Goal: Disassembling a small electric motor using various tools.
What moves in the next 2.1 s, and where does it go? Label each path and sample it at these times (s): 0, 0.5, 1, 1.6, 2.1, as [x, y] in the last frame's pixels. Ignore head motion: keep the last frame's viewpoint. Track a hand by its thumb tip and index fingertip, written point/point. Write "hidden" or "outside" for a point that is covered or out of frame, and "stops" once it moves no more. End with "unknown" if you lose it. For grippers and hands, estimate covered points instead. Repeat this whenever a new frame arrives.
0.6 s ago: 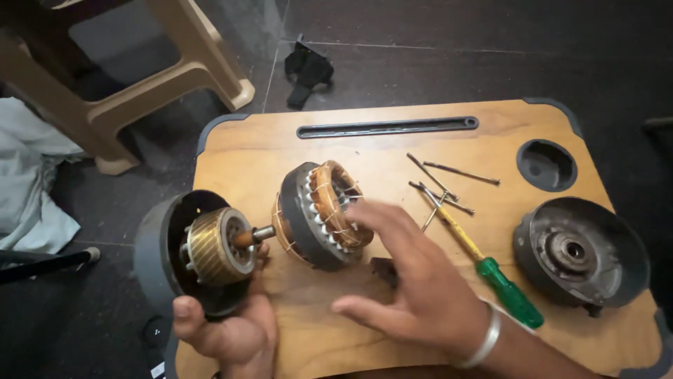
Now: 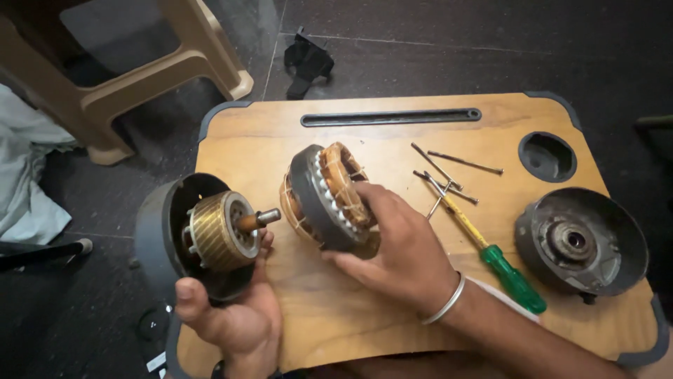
rotor with grey end cover: [208, 236] [211, 232] [207, 226] [209, 183] [235, 186]
copper-wound stator: [328, 200] [327, 206] [329, 215] [341, 192] [483, 218]
left hand: [183, 283]/[202, 215] [188, 296]/[211, 212] [184, 304]/[212, 205] [186, 235]/[207, 167] [216, 233]/[233, 172]
right hand: [330, 257]/[351, 186] [346, 256]/[364, 193] [361, 261]/[377, 163] [345, 230]/[339, 136] [599, 205]/[426, 152]

